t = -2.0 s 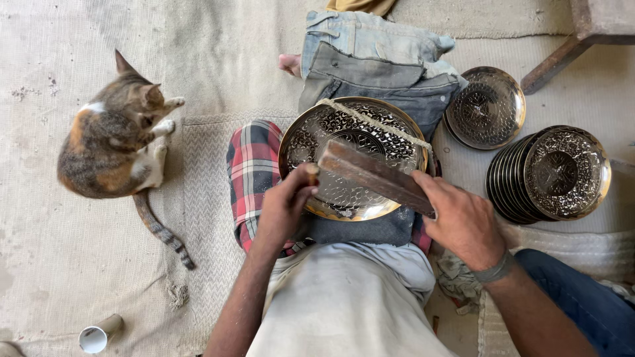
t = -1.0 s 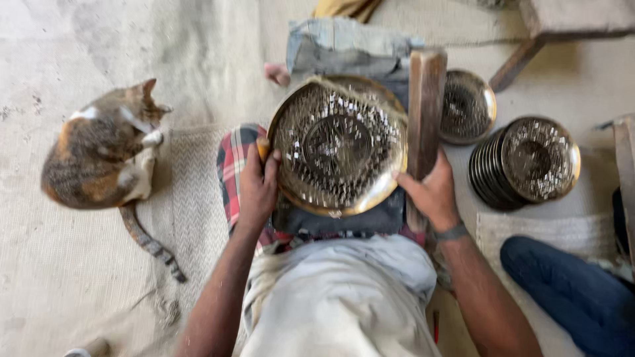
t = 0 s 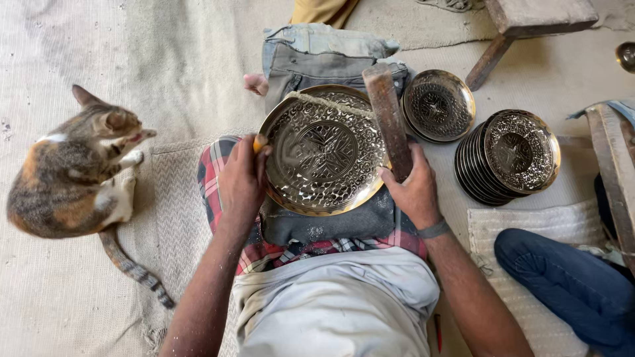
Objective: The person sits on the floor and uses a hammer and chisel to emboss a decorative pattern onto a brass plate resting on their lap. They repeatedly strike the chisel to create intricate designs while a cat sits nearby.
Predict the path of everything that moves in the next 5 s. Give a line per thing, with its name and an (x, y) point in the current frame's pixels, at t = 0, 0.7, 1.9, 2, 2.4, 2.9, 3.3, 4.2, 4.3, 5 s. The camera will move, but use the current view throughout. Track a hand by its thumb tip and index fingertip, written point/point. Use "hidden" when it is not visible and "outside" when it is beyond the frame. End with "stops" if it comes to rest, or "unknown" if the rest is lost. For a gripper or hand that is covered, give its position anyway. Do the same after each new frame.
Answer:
small orange-handled chisel: (259, 146) (347, 195) (355, 207) (354, 207) (354, 204) (349, 186) (349, 186) (348, 191) (349, 191) (348, 184)
wooden block mallet: (389, 124) (433, 229) (433, 230) (420, 229) (408, 227) (419, 211) (418, 198) (407, 206) (440, 195) (418, 186)
left hand: (268, 148)/(255, 135) (340, 210)/(361, 183) (341, 218)/(365, 201) (344, 217)/(368, 200) (343, 215)/(367, 194) (342, 203)/(354, 175) (340, 201)/(356, 176) (339, 202)/(356, 181) (339, 205)/(355, 182) (341, 200)/(353, 169)
right hand: (380, 166)/(400, 143) (412, 257)/(430, 242) (418, 257)/(434, 235) (419, 260)/(433, 234) (427, 249)/(441, 231) (425, 241)/(437, 215) (430, 231)/(437, 201) (432, 233)/(439, 201) (434, 234)/(439, 200) (424, 227)/(442, 185)

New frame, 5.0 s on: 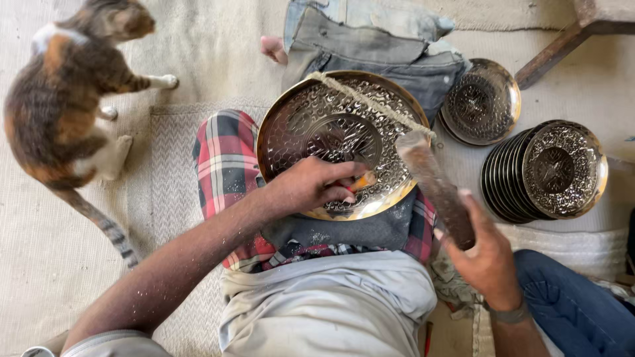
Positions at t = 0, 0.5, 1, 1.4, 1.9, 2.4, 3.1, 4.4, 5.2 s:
wooden block mallet: (438, 192) (477, 184) (435, 206) (460, 203) (506, 209) (429, 210) (425, 214) (452, 217) (425, 215)
left hand: (350, 201)/(366, 167) (349, 197)/(367, 173) (350, 199)/(369, 173) (351, 199)/(368, 168) (350, 204)/(369, 174) (350, 203)/(371, 174) (351, 208)/(373, 177) (355, 206)/(383, 184) (354, 204)/(383, 181)
right hand: (439, 238)/(466, 195) (447, 236)/(466, 190) (448, 242)/(464, 199) (456, 238)/(485, 199) (439, 247)/(467, 215) (438, 250)/(455, 203) (446, 254)/(468, 217) (437, 255)/(468, 220) (436, 250)/(460, 224)

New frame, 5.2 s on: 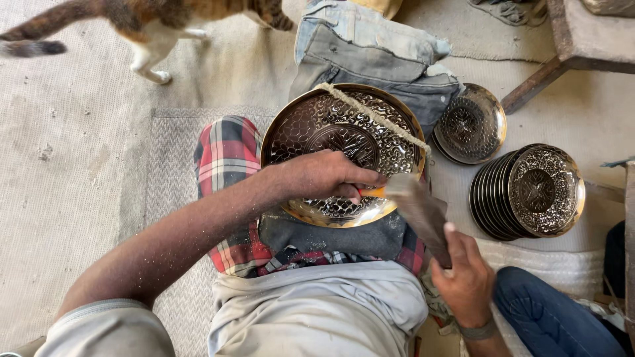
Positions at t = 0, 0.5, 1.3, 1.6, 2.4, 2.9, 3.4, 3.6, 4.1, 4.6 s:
small orange-handled chisel: (370, 192) (211, 181) (293, 192) (346, 171) (365, 178) (365, 181) (364, 181) (364, 175) (342, 176) (342, 177)
wooden block mallet: (423, 220) (440, 228) (541, 265) (438, 203) (464, 190) (471, 191) (436, 203) (496, 200) (460, 166) (423, 174)
left hand: (360, 203)/(388, 182) (224, 179)/(200, 158) (307, 207)/(286, 180) (346, 187)/(348, 156) (358, 197)/(374, 166) (355, 196)/(376, 168) (357, 194)/(376, 165) (355, 193)/(371, 164) (342, 192)/(339, 162) (344, 196)/(341, 165)
right hand: (432, 254)/(456, 229) (420, 267)/(462, 225) (459, 300)/(488, 266) (448, 251)/(467, 199) (455, 239)/(465, 197) (451, 237)/(482, 191) (459, 243)/(474, 200) (456, 235)/(479, 194) (444, 218)/(465, 169) (464, 218)/(445, 173)

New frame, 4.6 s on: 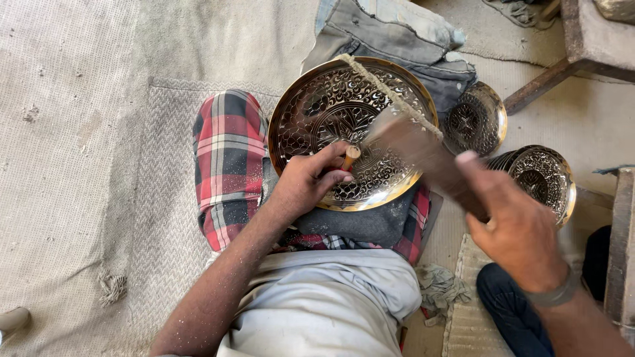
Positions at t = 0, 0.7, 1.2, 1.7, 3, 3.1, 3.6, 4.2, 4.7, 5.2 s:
small orange-handled chisel: (348, 161) (348, 163) (324, 156) (330, 163) (336, 163) (336, 159) (389, 185) (390, 195) stops
wooden block mallet: (433, 164) (450, 167) (455, 152) (440, 107) (416, 153) (481, 106) (456, 222) (432, 227) (465, 237) (470, 237)
left hand: (349, 180)/(349, 149) (347, 180)/(350, 148) (338, 170)/(327, 145) (340, 179)/(327, 153) (342, 178)/(334, 150) (342, 174)/(333, 149) (375, 196)/(402, 172) (375, 203)/(407, 189) (372, 205)/(406, 193) (371, 206)/(406, 195)
right hand: (467, 211)/(459, 164) (471, 225)/(460, 169) (461, 204)/(480, 144) (438, 180)/(462, 99) (460, 183)/(442, 127) (453, 180)/(476, 109) (432, 250)/(450, 231) (430, 256)/(452, 234) (435, 253)/(457, 238) (436, 251)/(461, 236)

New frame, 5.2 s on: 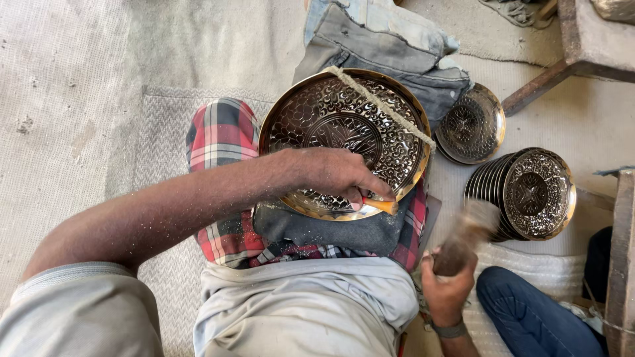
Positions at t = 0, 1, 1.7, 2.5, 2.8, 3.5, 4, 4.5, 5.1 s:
small orange-handled chisel: (377, 203) (357, 167) (356, 167) (358, 165) (349, 169) (351, 170) (354, 171) (357, 165) (382, 205)
wooden block mallet: (464, 240) (456, 162) (437, 176) (526, 156) (436, 163) (458, 155) (440, 182) (473, 194) (424, 236)
left hand: (360, 211)/(396, 199) (355, 190)/(359, 154) (353, 185)/(360, 153) (354, 188)/(357, 154) (347, 189)/(346, 157) (350, 190)/(350, 156) (350, 190)/(352, 157) (361, 188)/(367, 159) (364, 212)/(399, 199)
right hand: (430, 254)/(455, 239) (465, 211)/(480, 168) (468, 213)/(485, 173) (472, 197)/(493, 172) (470, 202)/(474, 158) (462, 207)/(477, 159) (462, 215)/(470, 175) (446, 228)/(466, 208) (431, 259)/(448, 248)

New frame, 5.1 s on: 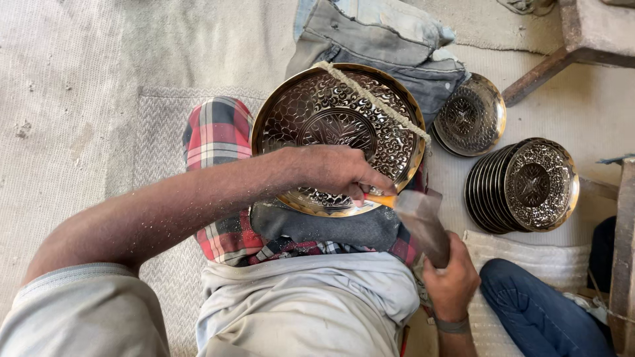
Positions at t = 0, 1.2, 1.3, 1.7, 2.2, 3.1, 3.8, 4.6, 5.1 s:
small orange-handled chisel: (379, 199) (379, 199) (378, 199) (379, 195) (377, 199) (372, 203) (376, 195) (341, 162) (339, 164)
wooden block mallet: (425, 228) (463, 238) (444, 231) (438, 231) (462, 238) (434, 229) (502, 260) (423, 144) (442, 145)
left hand: (361, 208)/(396, 193) (362, 208)/(397, 195) (363, 207)/(399, 195) (362, 203)/(397, 188) (359, 204)/(397, 198) (356, 205)/(392, 202) (359, 203)/(394, 197) (340, 180)/(336, 146) (339, 182)/(338, 149)
right hand: (432, 251)/(449, 240) (429, 249)/(454, 234) (427, 251)/(450, 233) (425, 252)/(450, 233) (424, 248)/(449, 233) (419, 250)/(442, 236) (433, 247)/(452, 242) (443, 199)/(465, 145) (468, 203)/(456, 157)

